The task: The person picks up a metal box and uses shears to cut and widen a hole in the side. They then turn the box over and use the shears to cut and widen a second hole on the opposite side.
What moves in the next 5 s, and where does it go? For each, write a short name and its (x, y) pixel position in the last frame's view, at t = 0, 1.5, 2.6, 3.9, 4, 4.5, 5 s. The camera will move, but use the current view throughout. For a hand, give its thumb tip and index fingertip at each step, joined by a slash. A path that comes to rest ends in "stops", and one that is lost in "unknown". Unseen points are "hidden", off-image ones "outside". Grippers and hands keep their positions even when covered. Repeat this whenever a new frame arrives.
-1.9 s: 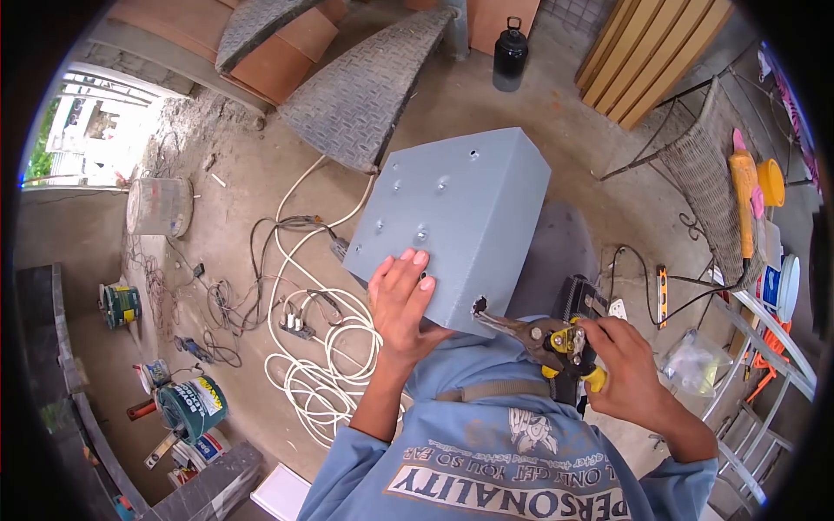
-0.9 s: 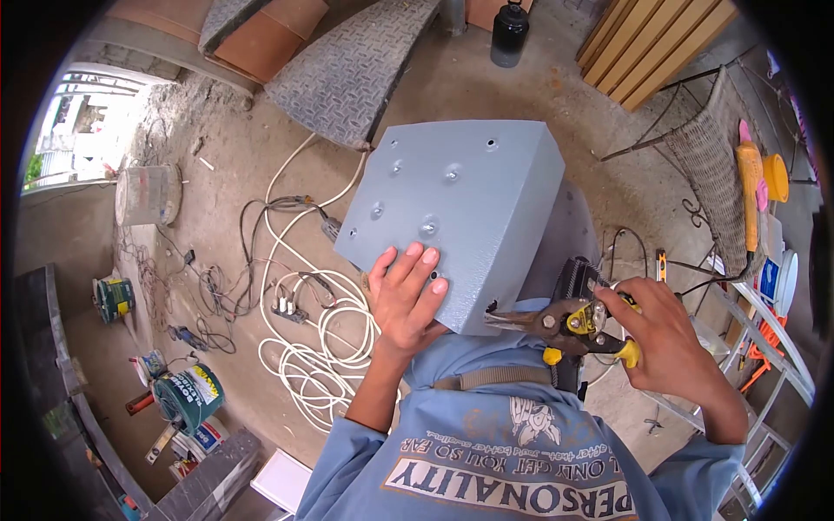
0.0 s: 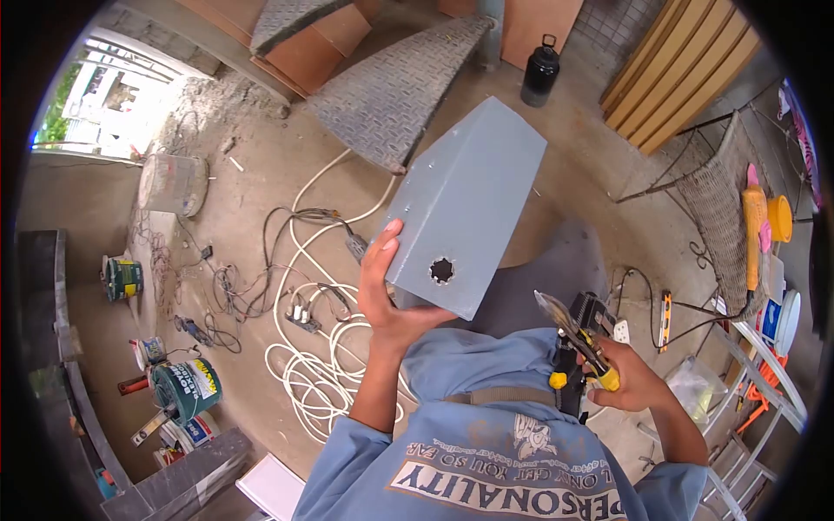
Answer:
gray metal box: (463, 208) (485, 230) (484, 229) (481, 230) (482, 224) (478, 231) (474, 232)
yellow-handled metal shears: (582, 344) (556, 374) (550, 367) (589, 341) (584, 353) (547, 368) (543, 371)
left hand: (470, 296)/(394, 240) (499, 321)/(469, 281) (494, 322)/(460, 277) (488, 322)/(452, 276) (486, 317)/(441, 267) (485, 326)/(443, 275) (483, 329)/(441, 276)
right hand: (592, 397)/(583, 361) (565, 431)/(544, 410) (550, 420)/(546, 408) (577, 390)/(565, 365) (574, 406)/(560, 379) (558, 427)/(531, 393) (561, 425)/(528, 400)

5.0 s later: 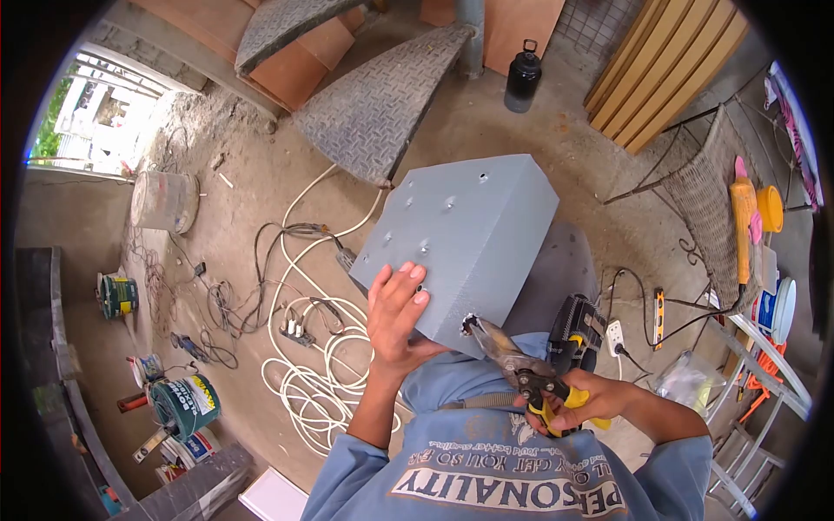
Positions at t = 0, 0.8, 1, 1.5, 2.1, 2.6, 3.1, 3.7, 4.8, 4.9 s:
yellow-handled metal shears: (532, 378) (533, 373) (538, 362) (529, 357) (532, 354) (534, 350) (535, 352) (533, 345) (556, 333) (553, 335)
left hand: (470, 339)/(424, 290) (467, 341)/(429, 292) (458, 337)/(427, 284) (466, 337)/(425, 282) (469, 337)/(427, 283) (466, 337)/(424, 283) (460, 342)/(424, 284) (458, 339)/(420, 276) (453, 331)/(418, 264) (453, 332)/(421, 265)
right hand: (552, 430)/(519, 406) (542, 424)/(515, 405) (542, 412)/(523, 394) (533, 406)/(521, 392) (537, 403)/(527, 383) (537, 399)/(529, 377) (540, 397)/(524, 382) (539, 392)/(527, 377) (557, 383)/(539, 361) (556, 386)/(540, 362)

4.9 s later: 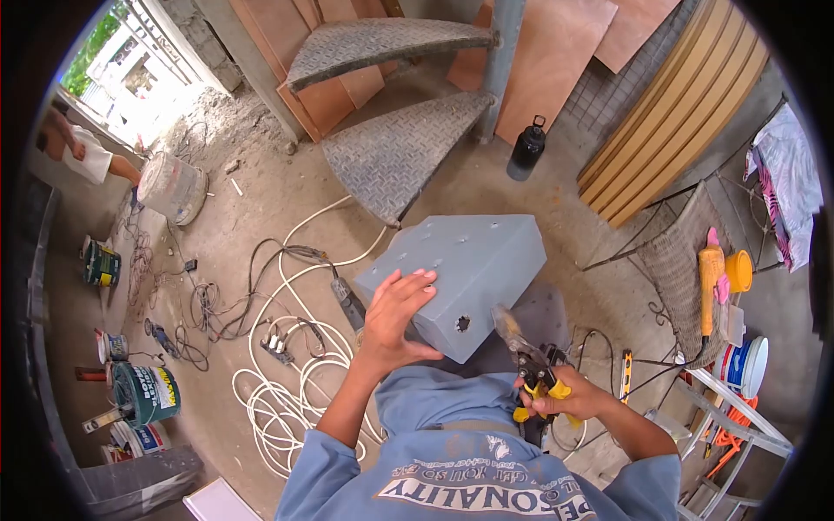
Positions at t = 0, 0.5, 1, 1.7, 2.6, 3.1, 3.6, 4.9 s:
yellow-handled metal shears: (532, 365) (525, 361) (521, 359) (516, 359) (520, 360) (522, 364) (520, 363) (512, 347)
left hand: (446, 353)/(433, 288) (443, 358)/(439, 293) (442, 359)/(439, 293) (440, 358)/(436, 293) (428, 348)/(430, 287) stops
right hand: (533, 407)/(518, 389) (537, 406)/(537, 389) (530, 401)/(531, 383) (521, 400)/(523, 383) (534, 406)/(532, 391) (542, 411)/(537, 394) (536, 410)/(531, 395) (520, 385)/(539, 377)

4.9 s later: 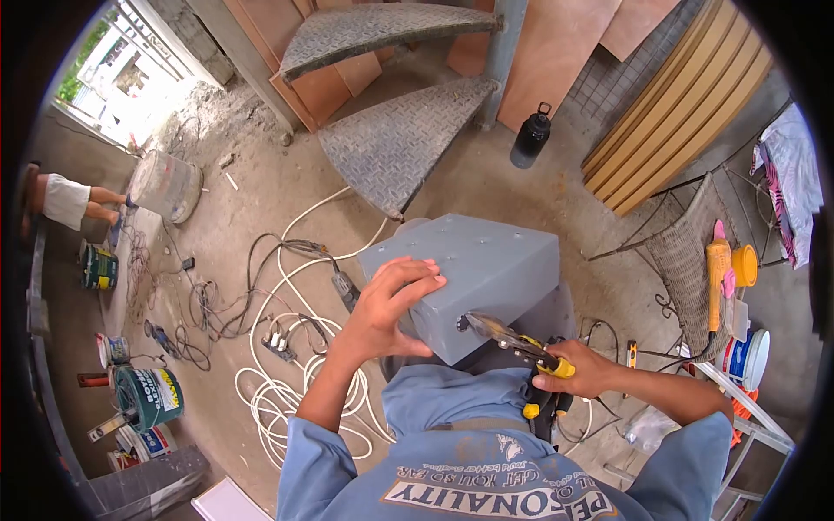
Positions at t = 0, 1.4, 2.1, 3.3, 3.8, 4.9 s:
gray metal box: (469, 276) (472, 278) (470, 277) (457, 235) (462, 266) (467, 271)
yellow-handled metal shears: (524, 346) (528, 356) (528, 353) (561, 269) (553, 311) (542, 329)
left hand: (438, 347)/(440, 282) (440, 355)/(448, 285) (439, 358)/(449, 285) (441, 272)/(449, 195) (422, 307)/(439, 230) (424, 319)/(450, 247)
right hand: (533, 386)/(550, 376) (542, 401)/(543, 387) (533, 389)/(547, 377) (561, 314)/(576, 318) (572, 366)/(557, 355) (552, 377)/(540, 367)

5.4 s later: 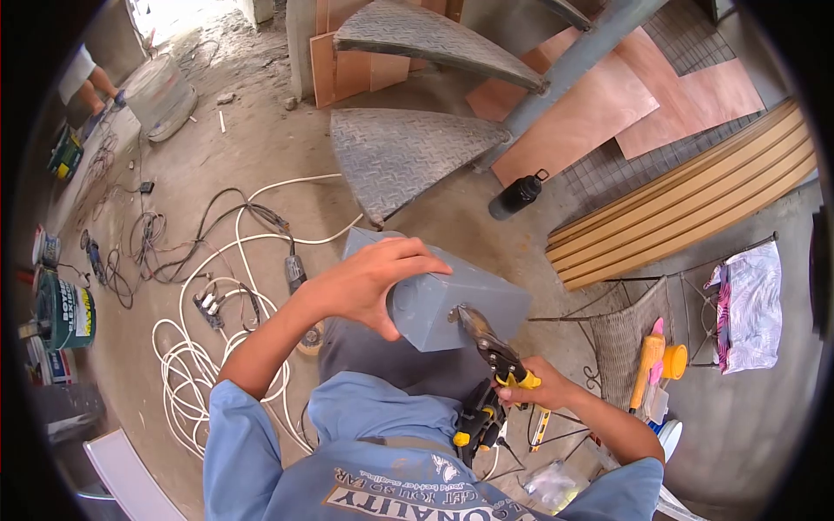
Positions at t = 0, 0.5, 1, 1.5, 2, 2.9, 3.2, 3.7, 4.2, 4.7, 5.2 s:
gray metal box: (450, 297) (445, 294) (456, 286) (454, 294) (467, 293) stops
yellow-handled metal shears: (499, 353) (508, 346) (538, 324) (504, 353) (507, 367) (510, 352) (510, 354) (515, 343) (509, 348) (506, 343) (505, 352)
left hand: (394, 335)/(442, 271) (400, 326)/(449, 268) (409, 311)/(460, 252) (396, 321)/(443, 254) (417, 321)/(460, 257) stops
right hand: (499, 396)/(496, 388) (505, 387)/(511, 386) (533, 379)/(519, 367) (510, 409)/(497, 390) (506, 418)/(506, 409) (517, 395)/(525, 389) (515, 396)/(524, 390) (524, 387)/(534, 379) (516, 394)/(528, 386) (510, 385)/(520, 380) (513, 397)/(523, 391)

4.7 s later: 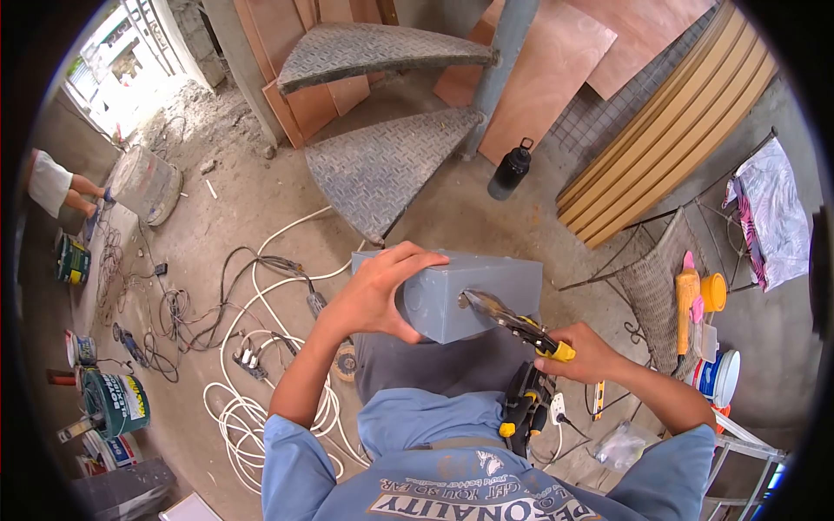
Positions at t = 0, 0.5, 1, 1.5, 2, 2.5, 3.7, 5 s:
gray metal box: (459, 290) (459, 292) (462, 292) (462, 294) (462, 295) (465, 277) (452, 272) (439, 304)
yellow-handled metal shears: (524, 327) (525, 336) (525, 338) (523, 338) (523, 340) (560, 300) (548, 267) (527, 333)
left hand: (420, 330)/(446, 261) (421, 330)/(447, 261) (422, 330)/(449, 263) (417, 333)/(447, 268) (415, 342)/(447, 272) (414, 313)/(442, 242) (365, 351)/(343, 312) (412, 309)/(420, 290)
right hand: (537, 368)/(548, 359) (542, 380)/(553, 370) (540, 383)/(553, 374) (535, 379)/(544, 371) (535, 379)/(543, 368) (549, 343)/(553, 340) (520, 318)/(521, 278) (506, 359)/(521, 322)

